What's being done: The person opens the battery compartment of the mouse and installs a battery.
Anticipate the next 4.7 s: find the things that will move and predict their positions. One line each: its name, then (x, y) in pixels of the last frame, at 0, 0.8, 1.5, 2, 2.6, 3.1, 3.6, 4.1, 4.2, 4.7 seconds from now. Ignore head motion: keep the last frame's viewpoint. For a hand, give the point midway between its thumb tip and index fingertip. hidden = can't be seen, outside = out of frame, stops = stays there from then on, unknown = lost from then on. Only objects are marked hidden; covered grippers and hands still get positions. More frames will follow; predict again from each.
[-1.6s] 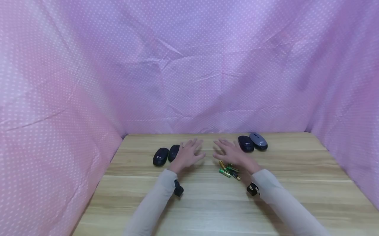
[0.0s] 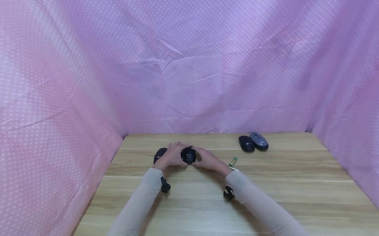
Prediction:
black wireless mouse: (188, 155) (196, 151) (204, 142) (208, 144) (208, 146) (209, 147) (209, 147) (210, 151) (209, 151) (207, 149)
black battery cover: hidden hidden (203, 136) (208, 137) (208, 138) (209, 138) (209, 139) (216, 136) (216, 135) (223, 139)
left hand: (187, 157) (196, 153) (204, 139) (206, 138) (206, 140) (207, 140) (207, 142) (210, 145) (209, 145) (206, 144)
right hand: (190, 157) (198, 151) (206, 137) (210, 136) (209, 140) (210, 140) (210, 141) (217, 138) (218, 138) (224, 140)

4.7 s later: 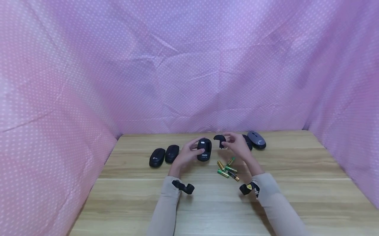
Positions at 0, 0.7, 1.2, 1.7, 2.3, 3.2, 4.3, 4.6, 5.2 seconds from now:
black battery cover: (220, 139) (220, 145) (218, 147) stops
green AA battery: (231, 161) (231, 161) (231, 161) (231, 161) (231, 161) (231, 161) (227, 158) (222, 152) (212, 143)
right hand: (222, 140) (221, 146) (220, 147) (221, 148) (224, 153) (229, 166) (226, 161) (221, 152) (211, 140)

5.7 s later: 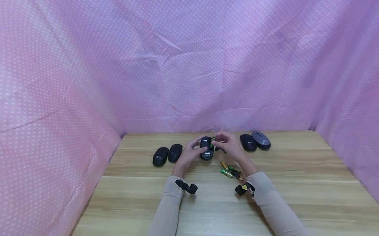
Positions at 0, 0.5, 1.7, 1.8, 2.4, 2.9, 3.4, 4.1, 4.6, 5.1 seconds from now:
right hand: (212, 140) (210, 143) (210, 139) (210, 139) (210, 140) (211, 141) (211, 141) (216, 141) (222, 147) (221, 149)

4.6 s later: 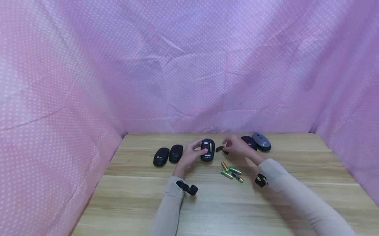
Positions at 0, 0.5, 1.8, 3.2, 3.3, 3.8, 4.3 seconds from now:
black battery cover: (222, 149) (221, 149) (220, 143) (212, 139) stops
right hand: (222, 148) (221, 150) (220, 143) (213, 140) stops

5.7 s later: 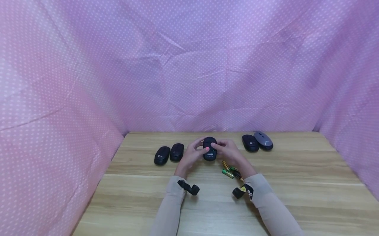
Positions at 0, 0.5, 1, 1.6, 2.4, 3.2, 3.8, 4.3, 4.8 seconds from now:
black wireless mouse: (210, 149) (210, 150) (210, 148) (213, 144) (208, 148) (201, 152) (197, 155) stops
left hand: (208, 143) (208, 144) (205, 142) (205, 142) (205, 147) (199, 152) (194, 154) stops
right hand: (211, 145) (211, 146) (212, 145) (215, 142) (210, 148) (202, 153) (197, 155) stops

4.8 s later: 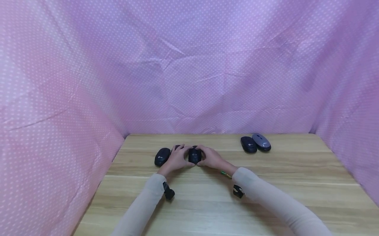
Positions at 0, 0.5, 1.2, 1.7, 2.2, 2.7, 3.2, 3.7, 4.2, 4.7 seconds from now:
dark purple-black wireless mouse: (177, 148) (177, 148) (177, 148) (177, 148) (177, 154) (180, 147) (191, 137) (203, 135) (213, 141) (218, 143)
left hand: (192, 157) (192, 157) (177, 154) (172, 157) (173, 156) (176, 149) (186, 139) (200, 134) (209, 134) (214, 139)
right hand: (195, 158) (195, 157) (184, 155) (179, 157) (179, 156) (181, 148) (191, 138) (203, 134) (213, 136) (220, 134)

